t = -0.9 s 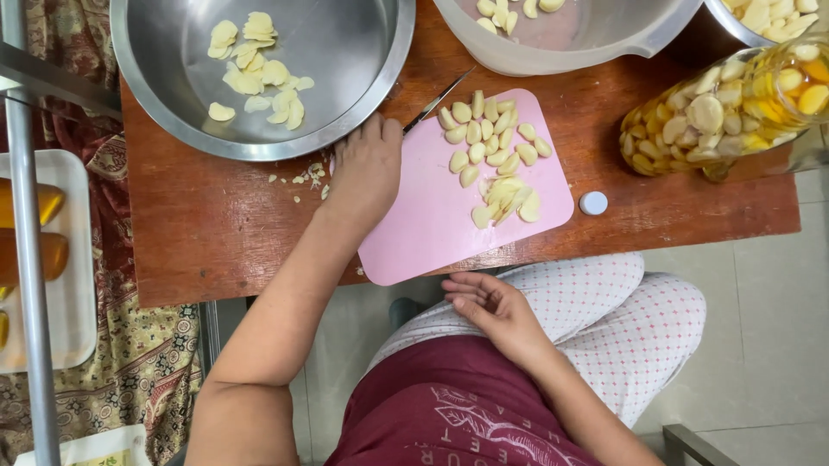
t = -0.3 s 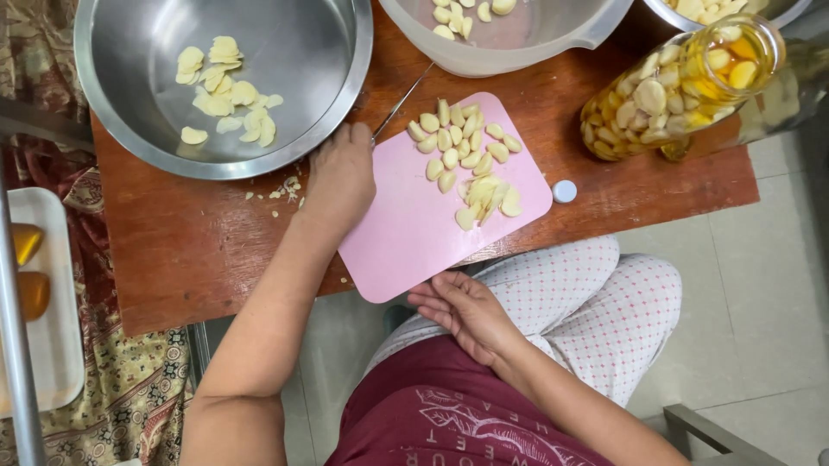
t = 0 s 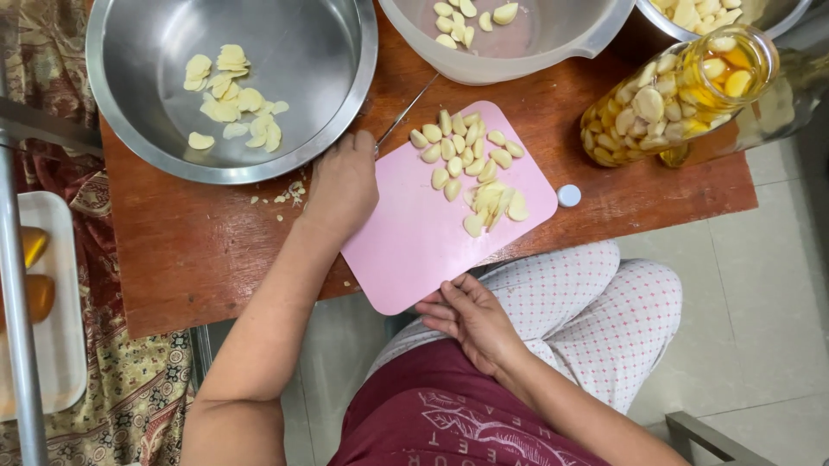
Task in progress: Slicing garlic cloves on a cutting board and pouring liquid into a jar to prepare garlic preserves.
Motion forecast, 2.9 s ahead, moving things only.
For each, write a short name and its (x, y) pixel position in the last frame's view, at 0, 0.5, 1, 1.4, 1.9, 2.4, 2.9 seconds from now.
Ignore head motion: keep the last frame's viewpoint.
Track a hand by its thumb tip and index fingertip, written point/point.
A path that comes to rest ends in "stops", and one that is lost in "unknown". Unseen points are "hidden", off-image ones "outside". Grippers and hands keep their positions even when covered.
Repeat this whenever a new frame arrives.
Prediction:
small paring knife: (386, 135) (381, 157) (381, 192) (404, 207) (419, 225) (410, 225) (410, 212)
left hand: (366, 162)/(367, 158) (356, 193)/(361, 184) (368, 227)/(371, 216) (402, 254)/(396, 229) (412, 250)/(401, 237) (390, 247)/(392, 228) (383, 229)/(396, 206)
right hand: (445, 285)/(439, 287) (466, 286)/(461, 288) (503, 269)/(510, 258) (524, 221)/(522, 201) (455, 325)/(461, 289) (482, 280)/(477, 282) (472, 291)/(480, 285)

